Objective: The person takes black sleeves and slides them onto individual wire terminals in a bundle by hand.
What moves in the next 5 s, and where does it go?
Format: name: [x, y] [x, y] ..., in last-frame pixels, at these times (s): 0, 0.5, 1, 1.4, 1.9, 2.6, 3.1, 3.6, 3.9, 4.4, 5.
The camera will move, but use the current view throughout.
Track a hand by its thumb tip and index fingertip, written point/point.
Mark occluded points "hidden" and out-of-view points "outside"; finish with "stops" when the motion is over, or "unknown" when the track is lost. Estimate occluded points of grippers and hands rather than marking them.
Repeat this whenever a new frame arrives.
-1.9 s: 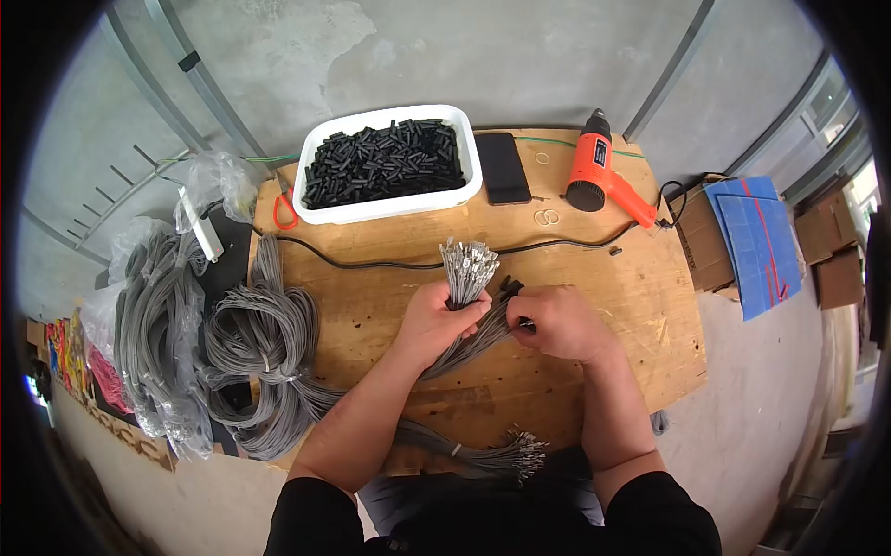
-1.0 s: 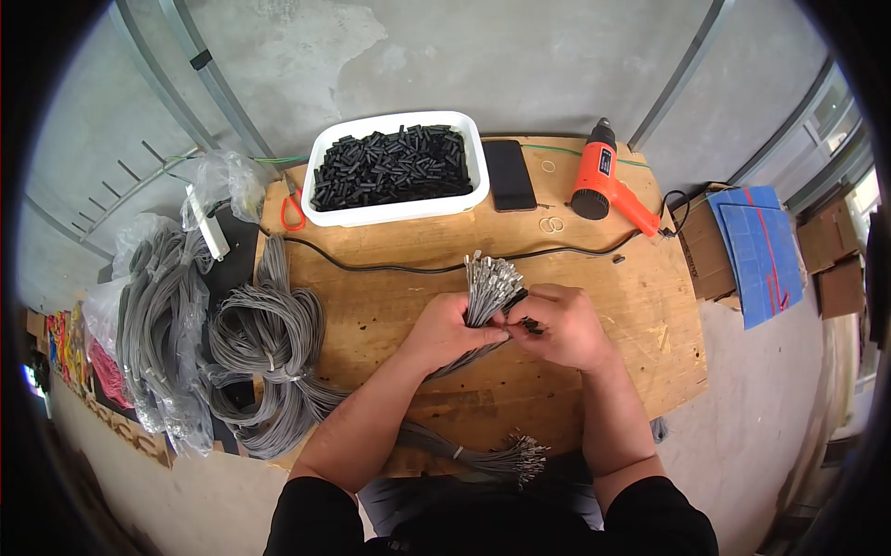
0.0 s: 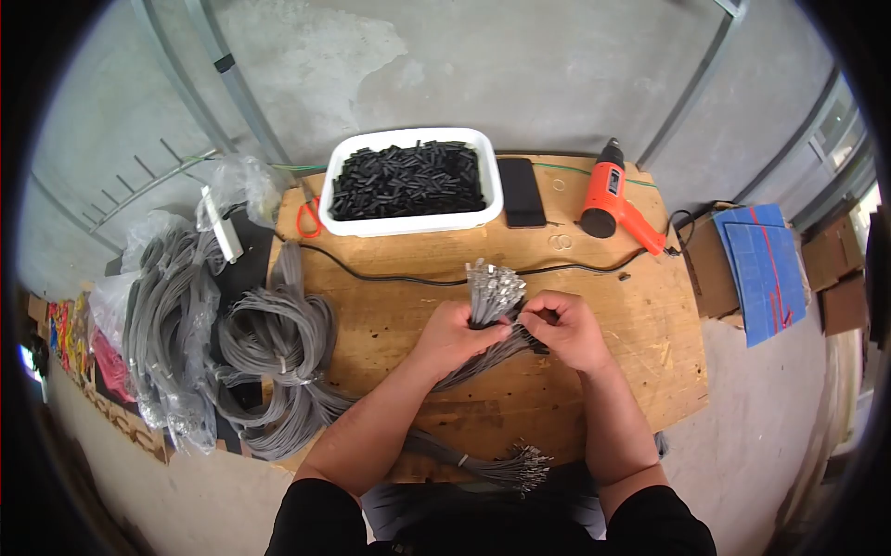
grey wire bundle with bare metal terminals: [491, 296] [476, 292] [476, 291] [481, 291] [476, 285] [480, 289] [482, 290] [482, 290] [484, 292] [486, 293] [491, 299]
black sleeve: hidden hidden hidden hidden [525, 299] [514, 306] [514, 308] [522, 307] stops
left hand: [507, 332]/[504, 326] [494, 324]/[491, 324] [493, 320]/[489, 323] [497, 321]/[493, 322] [496, 316]/[494, 313] [498, 324]/[495, 323] [498, 326]/[496, 324] [500, 322]/[499, 322] [499, 327]/[499, 326] [502, 328]/[499, 327] [506, 333]/[503, 331]
right hand: [524, 317]/[526, 322] [584, 275]/[577, 259] [623, 263]/[614, 253] [612, 265]/[603, 256] [534, 300]/[526, 288] [526, 309]/[522, 296] [521, 310]/[519, 299] [532, 298]/[529, 295] [535, 296]/[527, 304] [532, 302]/[524, 309] [540, 299]/[534, 302]

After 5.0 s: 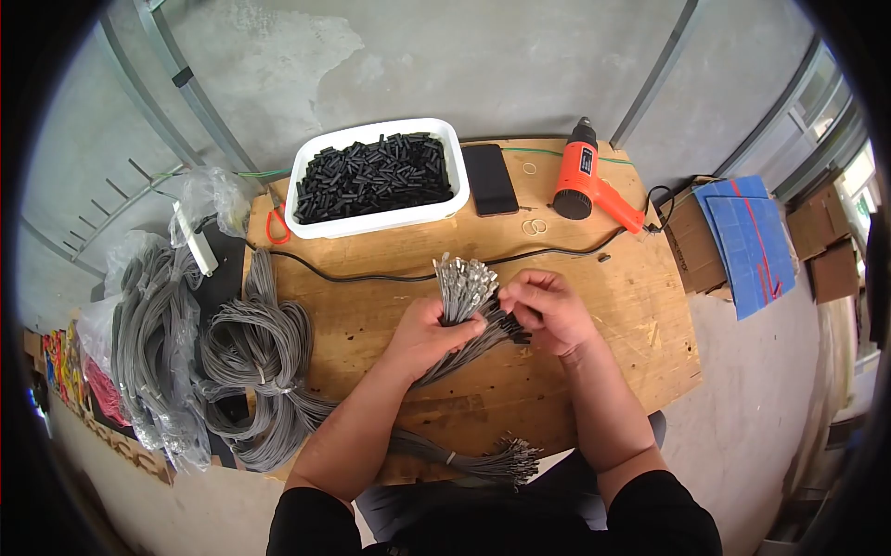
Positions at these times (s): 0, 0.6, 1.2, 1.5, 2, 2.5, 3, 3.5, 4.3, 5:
grey wire bundle with bare metal terminals: [462, 292] [464, 290] [451, 283] [447, 280] [444, 279] [440, 278] [444, 280] [447, 279] [453, 283] [459, 287]
black sleeve: hidden hidden [537, 284] [535, 263] [510, 279] [488, 295] [489, 298] [494, 297] [491, 304] hidden
left hand: [481, 325]/[478, 323] [477, 318]/[483, 316] [474, 312]/[475, 309] [469, 306]/[470, 305] [467, 306]/[466, 307] [463, 304]/[463, 306] [467, 309]/[466, 313] [468, 307]/[469, 306] [474, 312]/[474, 313] [476, 316]/[481, 307]
right hand: [514, 288]/[508, 291] [507, 293]/[501, 287] [544, 265]/[534, 260] [542, 265]/[535, 252] [521, 276]/[512, 267] [498, 297]/[496, 286] [498, 296]/[496, 286] [503, 289]/[504, 284] [506, 286]/[499, 294] [521, 279]/[520, 276]

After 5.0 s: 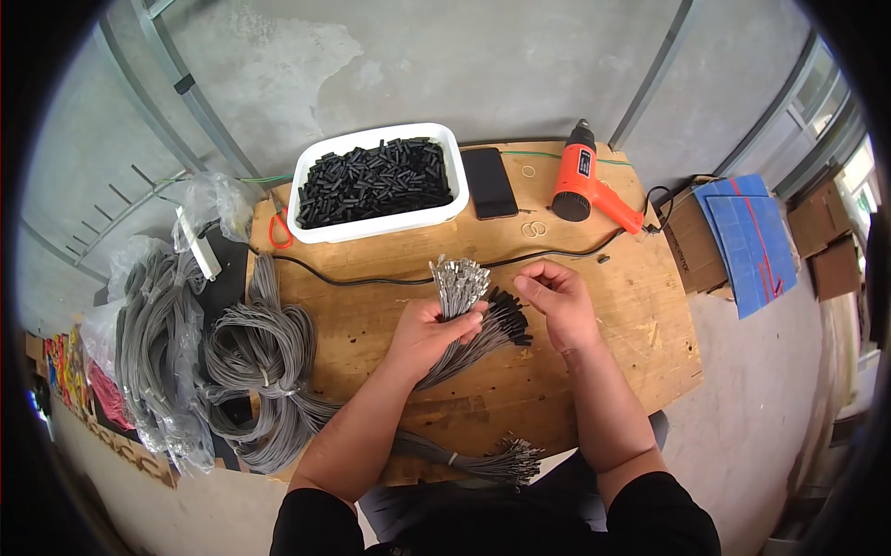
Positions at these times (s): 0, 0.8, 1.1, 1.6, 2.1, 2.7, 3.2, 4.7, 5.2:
grey wire bundle with bare metal terminals: [459, 289] [454, 287] [450, 284] [450, 284] [451, 284] [450, 283] [447, 282] [442, 284] [451, 286]
black sleeve: hidden hidden [527, 264] [584, 263] [536, 266] [534, 290] [526, 279] [489, 295] [493, 301]
right hand: [520, 281]/[518, 278] [496, 297]/[492, 297] [533, 274]/[529, 264] [584, 259]/[585, 244] [549, 256]/[535, 253] [544, 258]/[532, 267] [537, 261]/[507, 267] [503, 295]/[495, 286] [502, 293]/[496, 286]

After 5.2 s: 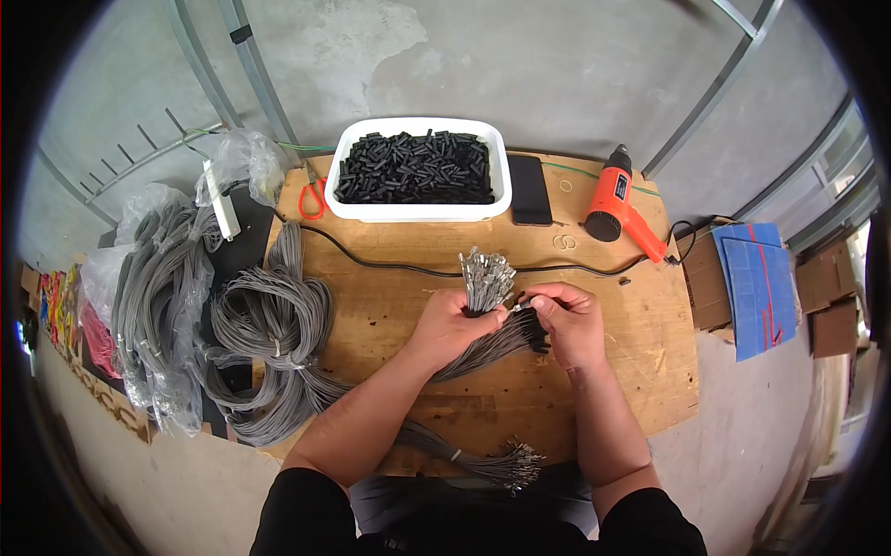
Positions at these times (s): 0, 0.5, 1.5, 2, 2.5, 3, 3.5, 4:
right hand: [536, 298]/[531, 290] [531, 302]/[526, 295] [540, 294]/[533, 299] [547, 290]/[537, 299] [533, 300]/[529, 294] [529, 303]/[529, 306] [584, 275]/[581, 264] [541, 298]/[537, 287]

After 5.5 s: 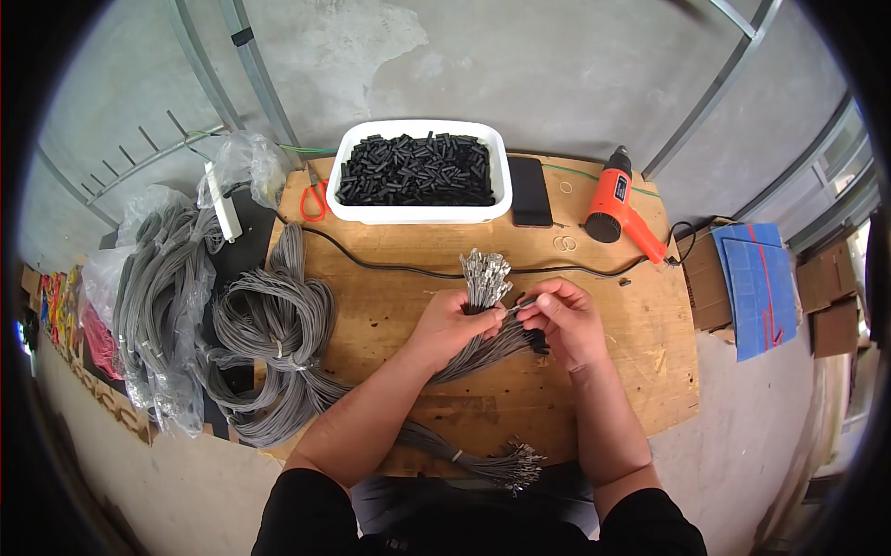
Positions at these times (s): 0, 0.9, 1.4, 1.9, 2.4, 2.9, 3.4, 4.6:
grey wire bundle with bare metal terminals: [483, 282] [490, 285] [483, 280] [465, 276] [467, 279] [477, 288] [478, 289] [483, 294]
grey wire bundle with black-sleeved ends: [503, 341] [503, 341] [502, 339] [496, 343] [495, 355] [503, 374] stops
left hand: [503, 314]/[503, 314] [505, 315]/[505, 309] [500, 306]/[501, 305] [487, 298]/[487, 297] [489, 295]/[489, 300] [493, 303]/[500, 303] [495, 311]/[500, 306] [497, 310]/[501, 317]
right hand: [542, 295]/[534, 290] [553, 284]/[544, 294] [519, 317]/[522, 296] [515, 331]/[512, 311] [511, 339]/[517, 334] [525, 372]/[530, 365] [526, 307]/[525, 282] [410, 179]/[411, 172]

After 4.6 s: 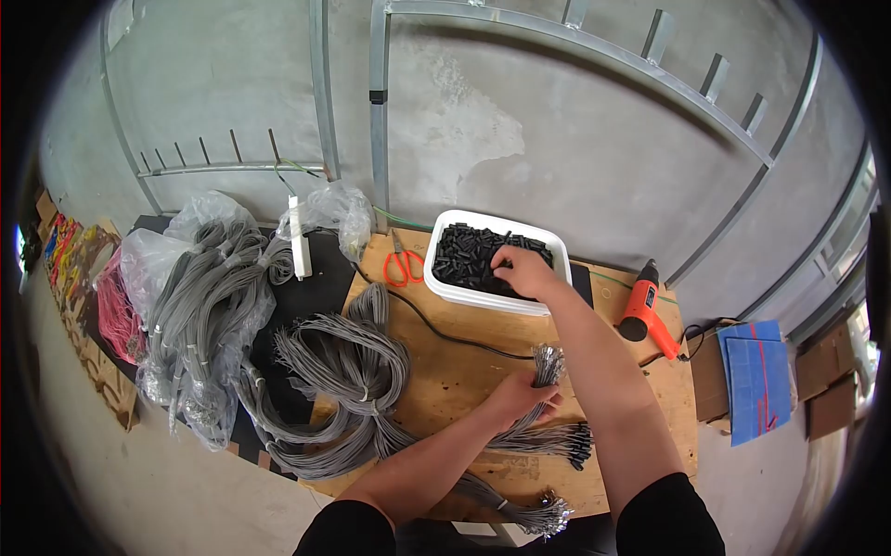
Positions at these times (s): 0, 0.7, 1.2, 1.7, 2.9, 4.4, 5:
handful of black sleeves: [501, 267] [536, 259] [534, 256] [602, 342] [598, 383] stops
right hand: [496, 271]/[497, 264] [528, 238]/[525, 238] [535, 234]/[526, 233] [599, 320]/[590, 324] [596, 368]/[591, 354] [580, 377]/[578, 368] [576, 379]/[576, 375]

